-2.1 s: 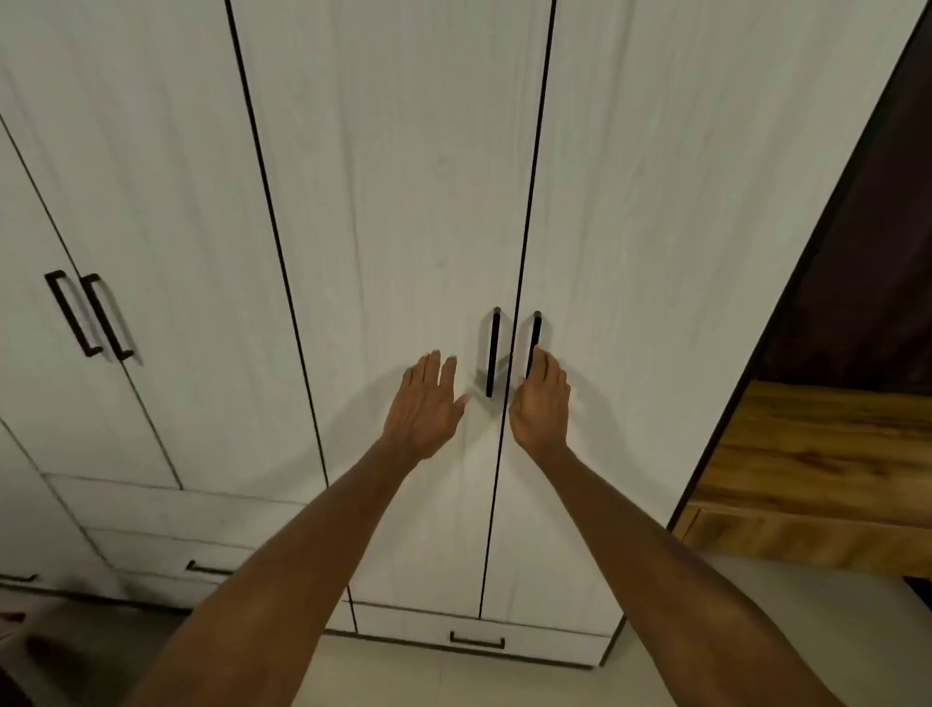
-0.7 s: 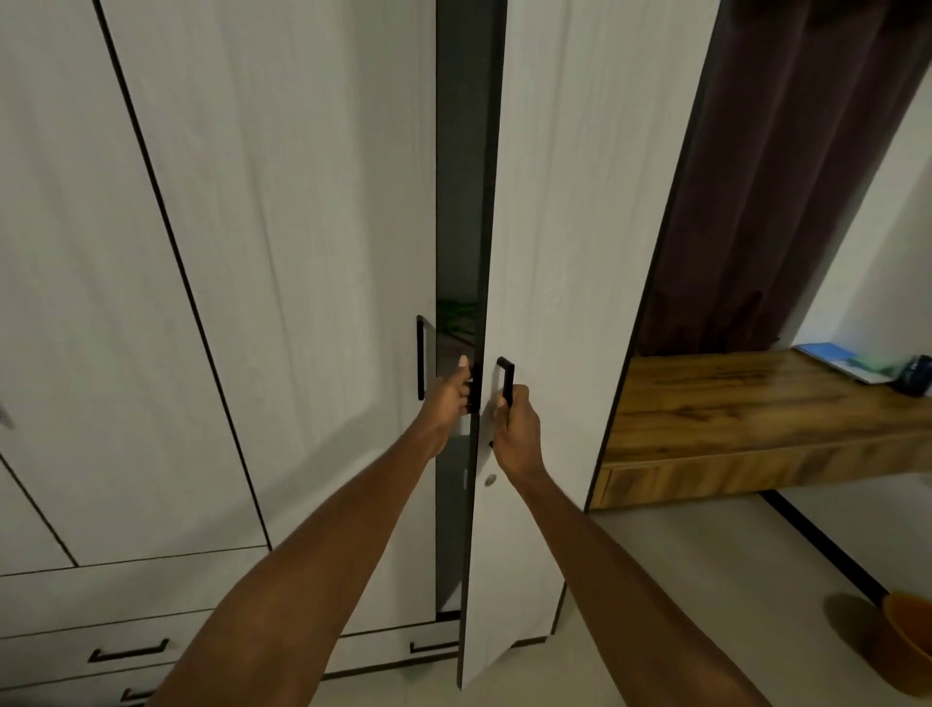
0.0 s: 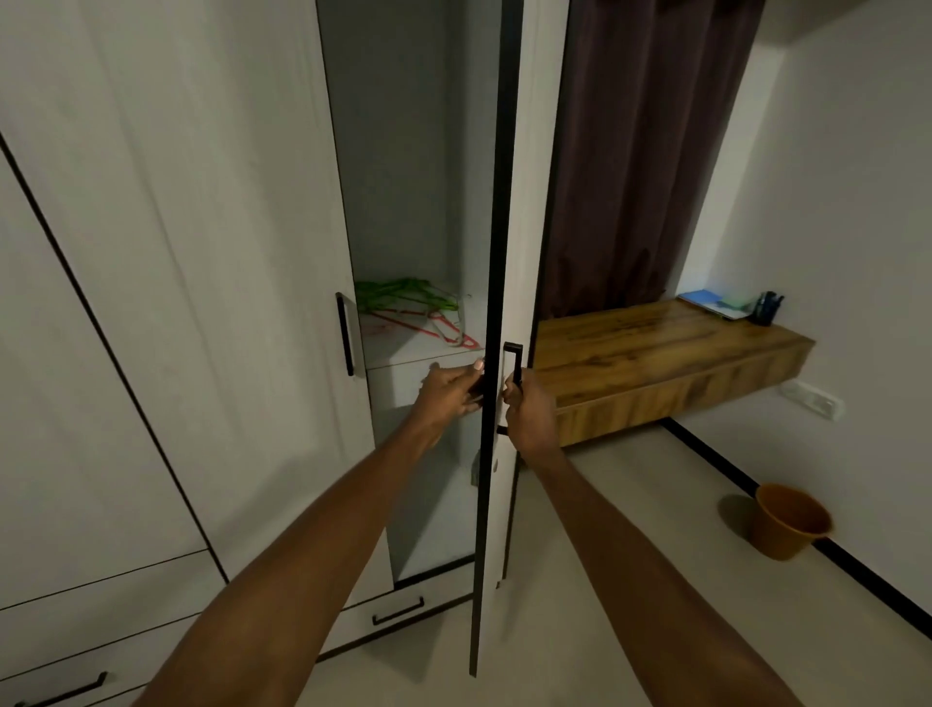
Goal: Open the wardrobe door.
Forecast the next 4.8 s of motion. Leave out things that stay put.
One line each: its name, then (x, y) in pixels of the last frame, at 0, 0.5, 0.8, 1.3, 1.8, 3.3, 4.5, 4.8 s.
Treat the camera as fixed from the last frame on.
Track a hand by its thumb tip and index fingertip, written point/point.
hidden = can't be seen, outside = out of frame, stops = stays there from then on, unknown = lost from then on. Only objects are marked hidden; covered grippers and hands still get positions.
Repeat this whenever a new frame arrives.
white wardrobe door with keyhole: (513, 292) (573, 300) (604, 290) (623, 288) (626, 290) (605, 290) stops
white wardrobe door with black handle: (218, 292) (218, 292) (218, 292) (218, 292) (218, 292) (218, 292) (226, 312) (173, 330)
left hand: (487, 365)/(494, 373) (595, 373)/(571, 344) (658, 366)/(604, 332) (699, 353)/(630, 312) (702, 349)/(634, 311) (356, 336)/(333, 336) (300, 391)/(317, 410) (201, 447)/(237, 461)
right hand: (521, 396)/(513, 393) (606, 404)/(599, 391) (655, 394)/(641, 375) (689, 379)/(673, 365) (692, 375)/(677, 362) (399, 355)/(395, 347) (326, 390)/(310, 395) (252, 451)/(236, 431)

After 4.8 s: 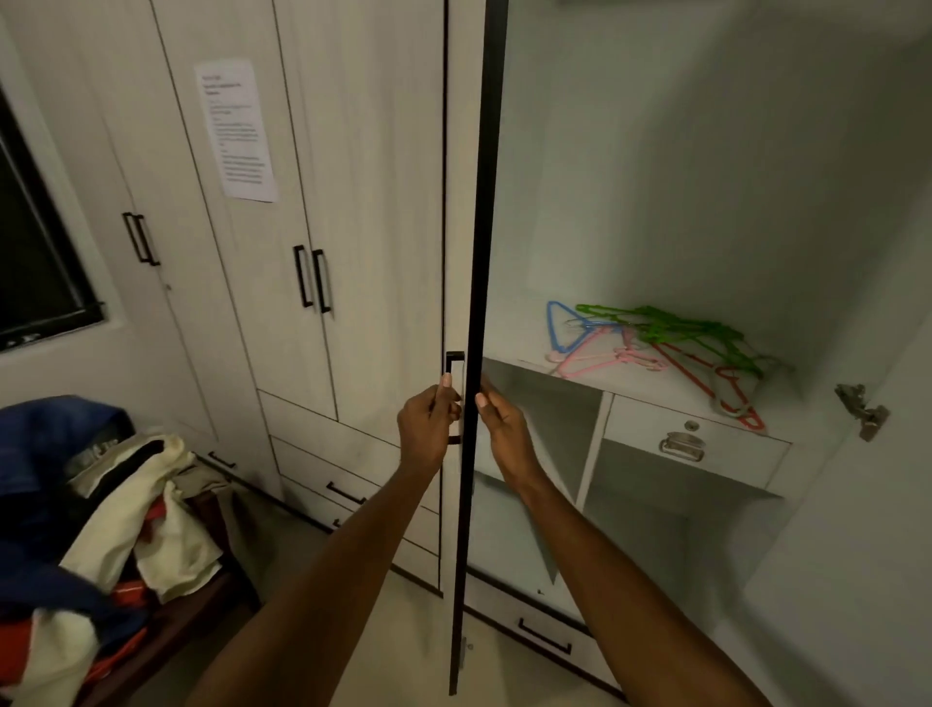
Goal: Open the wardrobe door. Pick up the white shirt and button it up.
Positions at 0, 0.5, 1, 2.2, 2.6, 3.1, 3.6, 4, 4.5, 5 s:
white wardrobe door with black handle: (465, 292) (394, 282) (372, 280) (365, 274) (366, 308) (366, 308) (366, 308) (366, 308) (366, 308) hidden
left hand: (439, 379)/(457, 403) (344, 373)/(360, 375) (306, 363)/(322, 369) (273, 367)/(278, 370) (158, 500)/(139, 466) outside outside outside (17, 565)/outside (51, 530)/(29, 512)
right hand: (468, 401)/(468, 381) (355, 383)/(385, 344) (310, 372)/(345, 335) (289, 386)/(321, 347) (224, 484)/(237, 436) (72, 611)/(101, 543) (19, 612)/(51, 552) (58, 556)/(86, 514) (75, 518)/(101, 484) (101, 486)/(128, 466)

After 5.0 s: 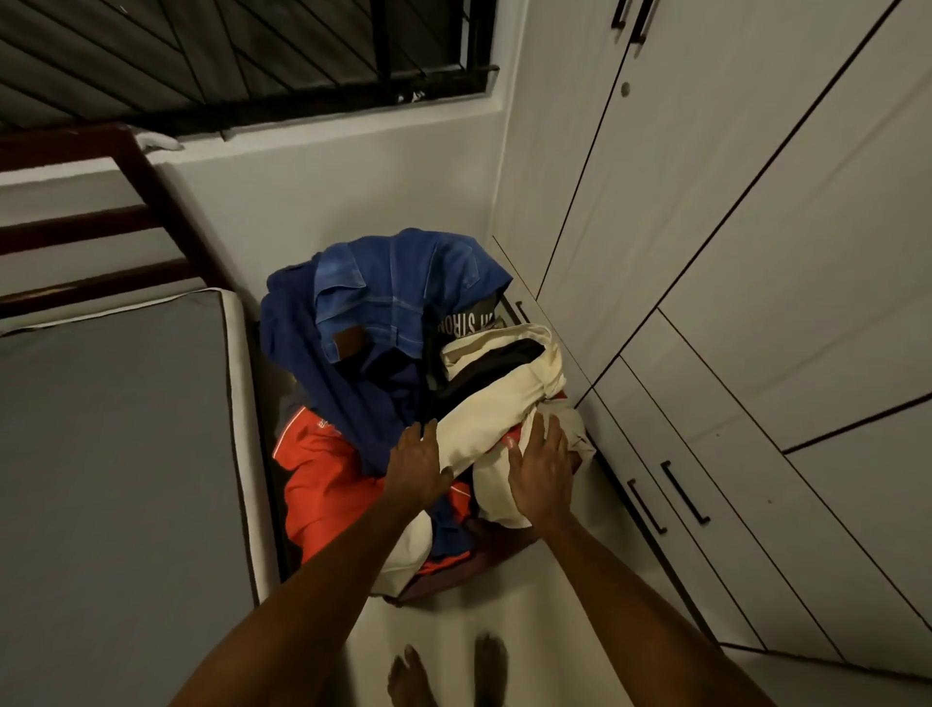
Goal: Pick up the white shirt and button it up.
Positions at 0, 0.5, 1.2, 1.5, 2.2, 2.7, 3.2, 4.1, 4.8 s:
off-white button-up shirt: (495, 408) (507, 408) (513, 398) (509, 396) (520, 341) (483, 320) (449, 289) outside outside
left hand: (452, 469)/(432, 422) (482, 427)/(459, 396) (511, 399)/(492, 404) (503, 382)/(484, 395) (504, 351)/(476, 334) (462, 273)/(461, 289) (464, 224)/(433, 193) unknown
right hand: (511, 441)/(538, 417) (537, 372)/(565, 364) (541, 332)/(526, 337) (526, 308)/(520, 313) (554, 194)/(548, 181) (518, 89)/(499, 81) outside unknown

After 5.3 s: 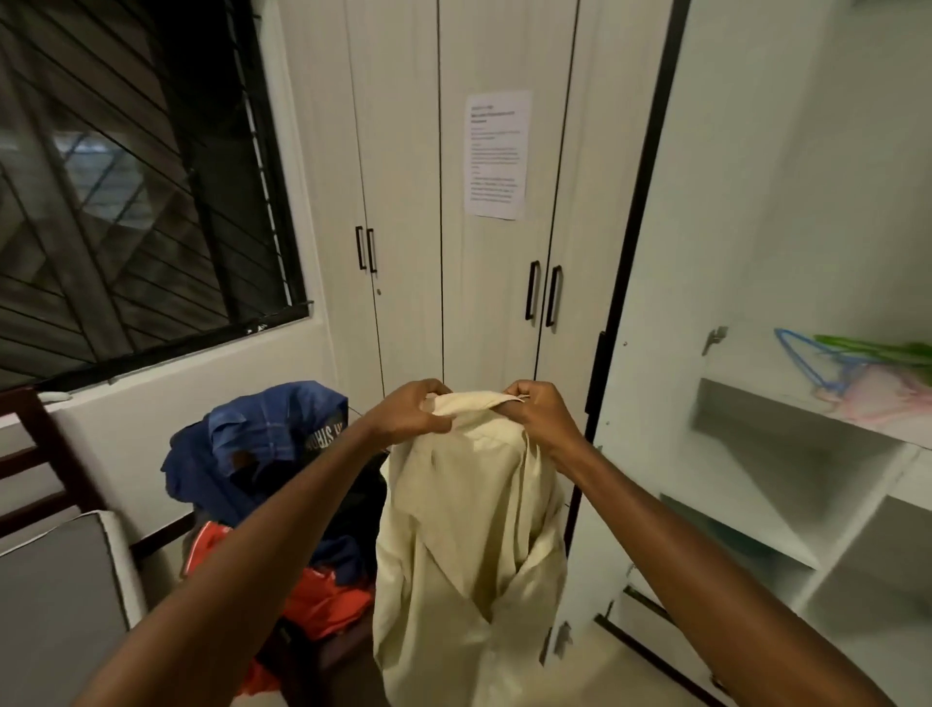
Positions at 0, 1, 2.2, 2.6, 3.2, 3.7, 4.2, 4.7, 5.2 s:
off-white button-up shirt: (469, 547) (479, 573) outside outside outside outside outside outside outside
left hand: (453, 426)/(452, 408) (410, 517)/(390, 512) outside outside outside outside outside outside outside
right hand: (489, 405)/(500, 407) (503, 476)/(512, 471) outside outside outside outside outside outside outside

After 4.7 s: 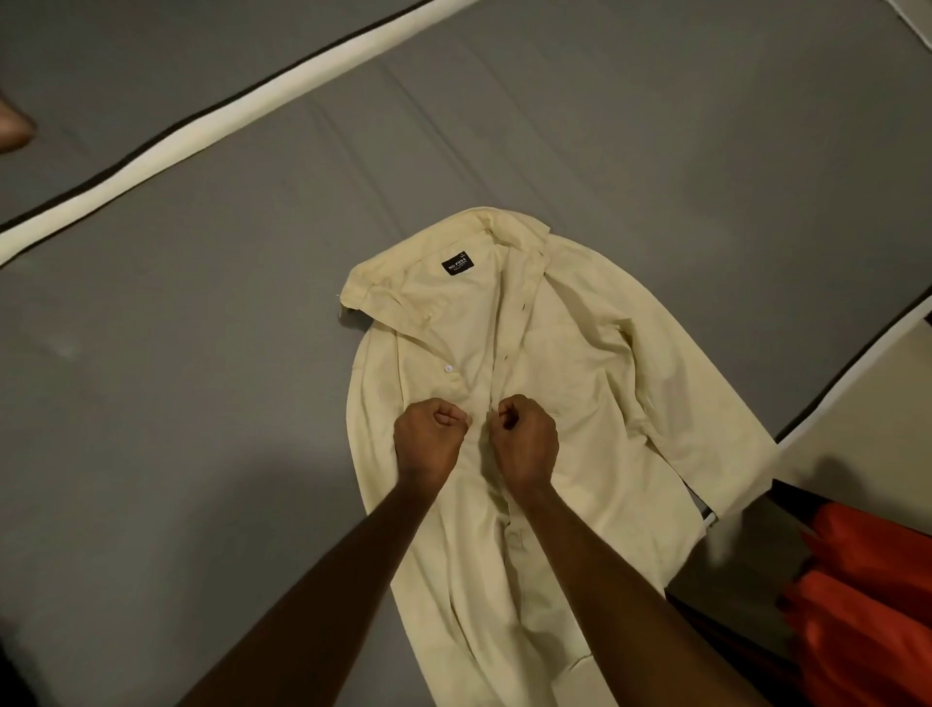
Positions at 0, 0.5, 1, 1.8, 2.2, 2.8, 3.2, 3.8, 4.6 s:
left hand: (469, 419)/(465, 421) (484, 418)/(483, 411) (480, 416)/(480, 410) (479, 412)/(468, 411) (477, 418)/(467, 410) (452, 376)/(443, 371) (468, 362)/(457, 363) (461, 365)/(463, 357) (459, 367)/(459, 359)
right hand: (493, 416)/(497, 417) (495, 425)/(506, 434) (497, 424)/(489, 420) (479, 419)/(482, 413) (487, 416)/(479, 417) (479, 375)/(489, 383) (478, 364)/(501, 378) (473, 368)/(485, 386) (476, 374)/(470, 372)

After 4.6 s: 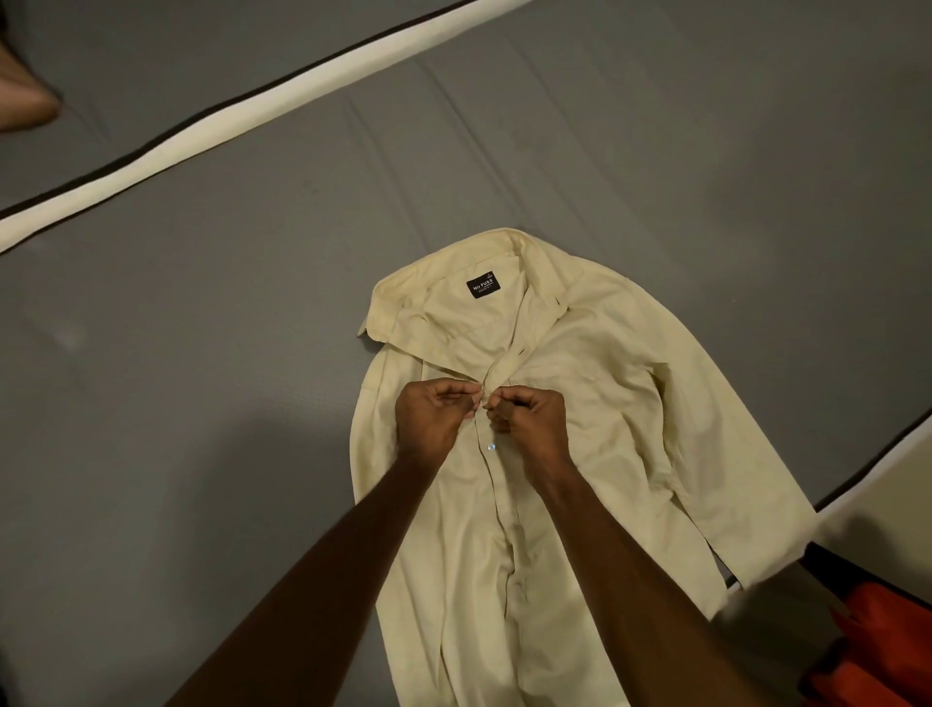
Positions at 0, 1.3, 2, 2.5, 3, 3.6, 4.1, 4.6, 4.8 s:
left hand: (475, 397)/(476, 388) (444, 367)/(427, 358) (475, 329)/(467, 337) (468, 353)/(465, 351) (465, 354)/(467, 346) (465, 356)/(460, 350) stops
right hand: (493, 407)/(487, 405) (508, 361)/(512, 369) (499, 351)/(500, 355) (487, 358)/(480, 349) (489, 364)/(481, 354) (483, 363)/(476, 352) (481, 364)/(477, 359) (472, 352)/(475, 351) (470, 346)/(470, 352)

